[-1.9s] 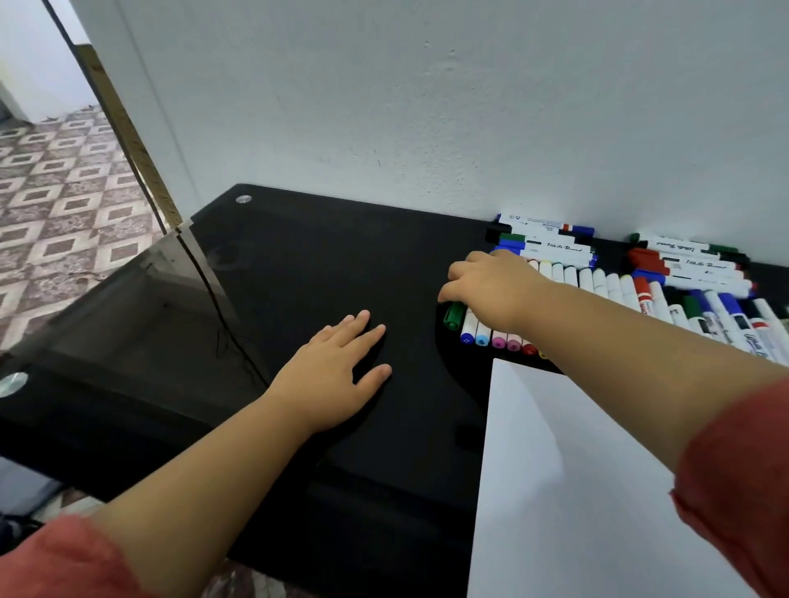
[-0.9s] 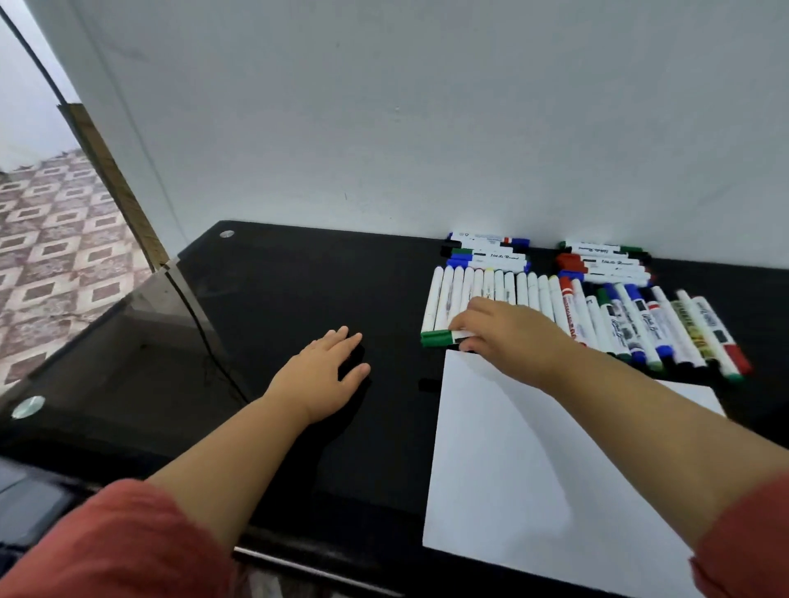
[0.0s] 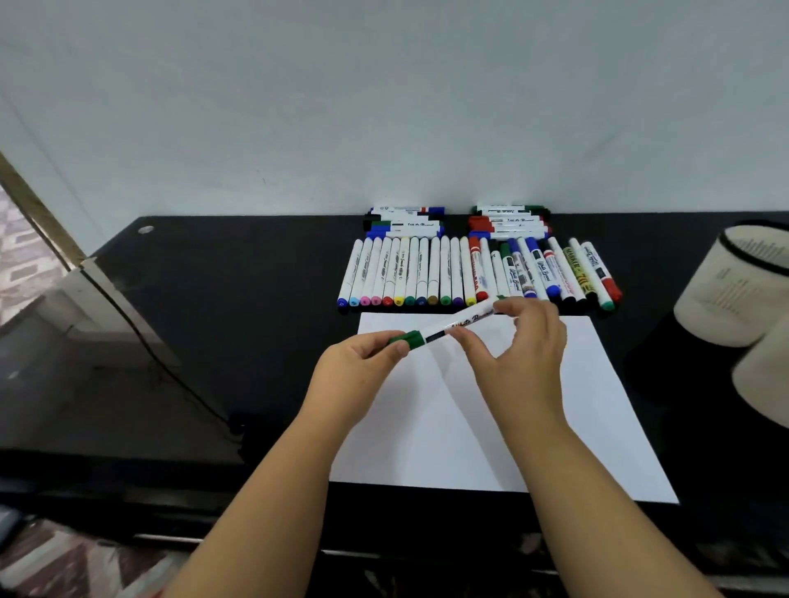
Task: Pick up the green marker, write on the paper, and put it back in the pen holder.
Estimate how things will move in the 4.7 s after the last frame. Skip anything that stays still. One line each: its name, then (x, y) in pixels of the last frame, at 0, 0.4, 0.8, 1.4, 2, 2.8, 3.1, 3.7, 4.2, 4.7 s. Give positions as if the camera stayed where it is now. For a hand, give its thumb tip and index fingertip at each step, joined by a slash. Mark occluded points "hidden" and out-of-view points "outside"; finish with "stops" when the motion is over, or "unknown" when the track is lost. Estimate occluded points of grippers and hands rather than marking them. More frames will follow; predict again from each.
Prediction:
green whiteboard marker: (454, 322) (473, 335) (467, 327) (447, 319) (466, 302) (412, 287) (405, 289) (405, 292) (409, 294) (412, 293)
green marker cap: (408, 340) (430, 352) (428, 348) (409, 343) (379, 351) (340, 311) (344, 302) (345, 304) (346, 307) (350, 308)
left hand: (404, 337)/(408, 328) (430, 348)/(433, 341) (428, 341)/(432, 341) (404, 337)/(410, 343) (374, 352)/(380, 352) (334, 306)/(338, 299) (338, 297)/(342, 291) (337, 300)/(341, 294) (342, 302)/(346, 297) (345, 304)/(350, 299)
right hand: (453, 327)/(490, 305) (448, 324)/(450, 348) (443, 315)/(447, 337) (423, 308)/(424, 327) (451, 289)/(445, 308) (383, 283)/(387, 288) (377, 287)/(380, 295) (377, 290)/(385, 303) (382, 294)/(386, 307) (388, 292)/(392, 305)

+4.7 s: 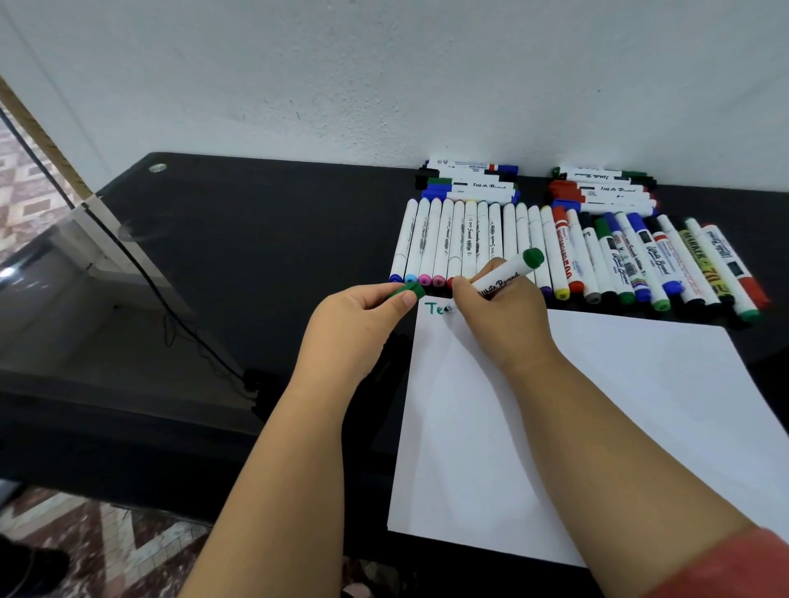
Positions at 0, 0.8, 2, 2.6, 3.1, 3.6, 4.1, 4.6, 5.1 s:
green whiteboard marker: (497, 279) (506, 278) (479, 287) (457, 266) (616, 259) outside outside outside outside
green marker cap: (412, 291) (417, 296) (421, 303) (409, 285) (574, 254) outside outside outside outside
left hand: (407, 286)/(412, 279) (415, 289)/(416, 279) (420, 298)/(425, 288) (406, 277)/(413, 268) (574, 247)/(555, 229) (711, 380)/(676, 303) (693, 383)/(662, 311) stops
right hand: (461, 273)/(471, 294) (474, 278)/(484, 295) (452, 291)/(465, 293) (465, 255)/(467, 256) (619, 258)/(603, 235) outside outside outside outside

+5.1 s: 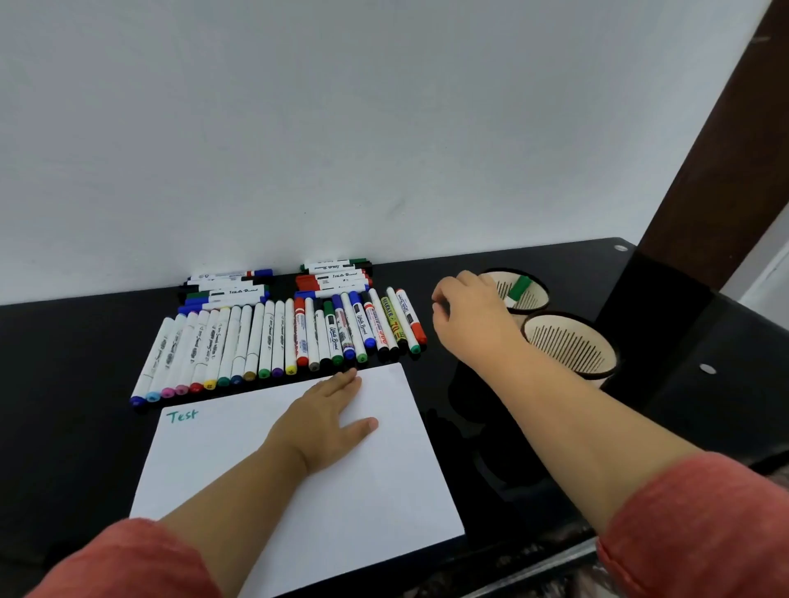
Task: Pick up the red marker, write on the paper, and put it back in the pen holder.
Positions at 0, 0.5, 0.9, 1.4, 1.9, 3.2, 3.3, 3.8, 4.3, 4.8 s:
red whiteboard marker: (412, 317) (412, 317) (417, 308) (401, 358) (300, 410) (254, 420) (252, 419) (230, 427) (275, 398) (236, 380)
red marker cap: (419, 334) (419, 334) (395, 350) (353, 378) (258, 435) (217, 455) (216, 453) (196, 463) (156, 478) (93, 427)
left hand: (374, 411)/(358, 363) (376, 412)/(360, 362) (375, 413)/(361, 364) (333, 390)/(329, 365) (237, 436)/(239, 426) (207, 446)/(209, 472) (203, 448)/(207, 471) (179, 457)/(184, 487) (143, 484)/(150, 490) (84, 423)/(92, 425)
right hand: (437, 294)/(434, 286) (417, 320)/(418, 312) (419, 329)/(424, 332) (360, 375)/(360, 368) (290, 404)/(295, 418) (230, 409)/(230, 433) (229, 411)/(227, 434) (210, 420)/(207, 440) (261, 389)/(251, 410) (183, 373)/(196, 390)

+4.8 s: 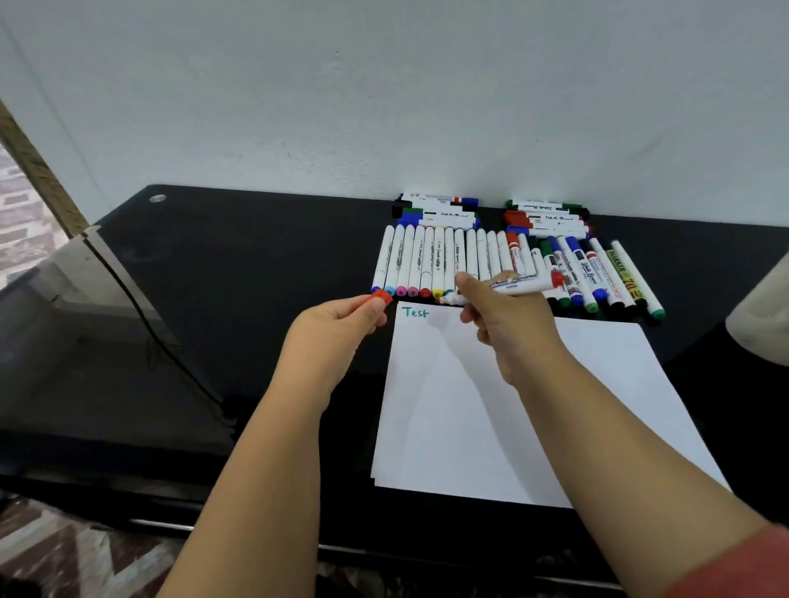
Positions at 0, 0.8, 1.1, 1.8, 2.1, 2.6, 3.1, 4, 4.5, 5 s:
red whiteboard marker: (505, 290) (451, 300) (455, 300) (466, 300) (466, 301) (469, 299) (472, 292) (437, 293) (435, 281) (454, 299)
red marker cap: (381, 298) (375, 300) (378, 300) (382, 302) (381, 301) (380, 305) (398, 318) (391, 307) (387, 300) (413, 306)
left hand: (380, 292)/(385, 295) (373, 294)/(378, 290) (376, 295)/(380, 292) (379, 297)/(383, 293) (378, 296)/(381, 292) (380, 298)/(383, 293) (403, 317)/(407, 303) (396, 302)/(398, 299) (384, 294)/(390, 288) (419, 299)/(422, 297)
right hand: (457, 270)/(467, 290) (418, 288)/(431, 306) (425, 288)/(440, 303) (437, 293)/(453, 306) (441, 295)/(454, 307) (444, 297)/(457, 306) (431, 281)/(452, 300) (421, 290)/(417, 292) (410, 281)/(402, 286) (452, 300)/(451, 269)

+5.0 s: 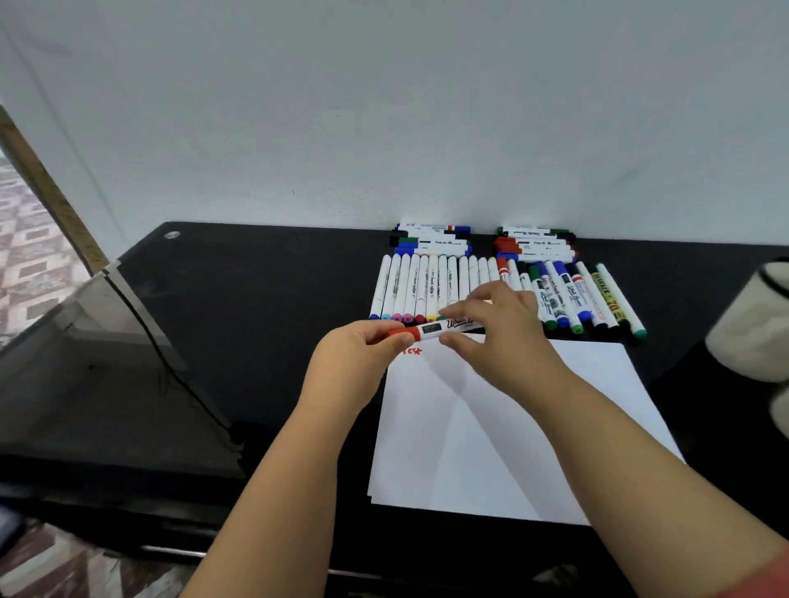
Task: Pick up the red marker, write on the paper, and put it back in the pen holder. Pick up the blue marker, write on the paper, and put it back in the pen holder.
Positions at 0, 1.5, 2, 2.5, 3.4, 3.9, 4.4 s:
red whiteboard marker: (444, 327) outside outside hidden hidden hidden (778, 281)
red marker cap: (406, 334) outside (786, 274) hidden hidden hidden (777, 274)
blue whiteboard marker: (538, 258) (538, 258) (538, 258) (538, 258) (531, 258) (531, 243) (540, 293)
blue marker cap: (508, 256) (508, 256) (508, 256) (508, 256) (508, 256) (510, 241) (518, 301)
left hand: (411, 328)/(413, 325) (614, 385)/(591, 334) (615, 385)/(593, 335) (612, 349)/(592, 305) (531, 319)/(517, 284) (531, 317)/(517, 283) (517, 302)/(499, 290)
right hand: (442, 327)/(441, 299) outside outside (732, 255)/(723, 250) (525, 249)/(519, 246) (528, 243)/(527, 232) (540, 290)/(527, 281)

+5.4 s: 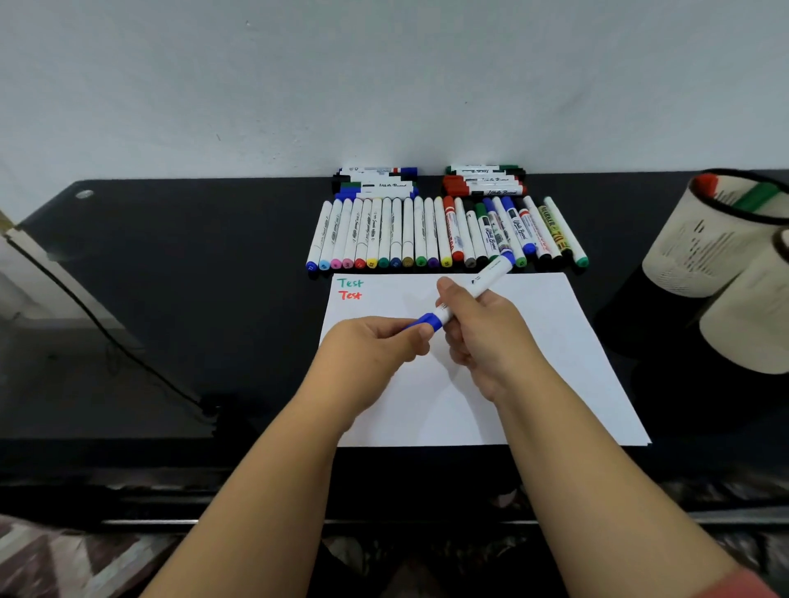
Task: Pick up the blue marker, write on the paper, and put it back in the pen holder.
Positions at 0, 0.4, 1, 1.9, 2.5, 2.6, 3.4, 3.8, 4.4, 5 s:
blue whiteboard marker: (466, 292) (455, 292) (435, 288) (428, 267) (384, 275) (382, 276) (376, 281) (381, 280) (389, 278) (399, 273)
blue marker cap: (428, 323) (417, 325) (403, 319) (305, 300) (311, 295) (308, 296) (308, 298) (309, 297) (309, 298) (307, 306)
left hand: (427, 317)/(431, 329) (424, 318)/(424, 336) (409, 312)/(409, 337) (308, 296)/(313, 308) (309, 288)/(314, 285) (307, 289)/(312, 285) (305, 292)/(305, 285) (306, 291)/(306, 284) (306, 292)/(305, 285) (306, 300)/(308, 289)
right hand: (440, 279)/(437, 304) (430, 281)/(428, 305) (413, 282)/(415, 300) (409, 250)/(405, 270) (360, 262)/(374, 283) (355, 265)/(370, 285) (352, 275)/(367, 290) (357, 272)/(371, 288) (368, 275)/(380, 288) (376, 270)/(388, 283)

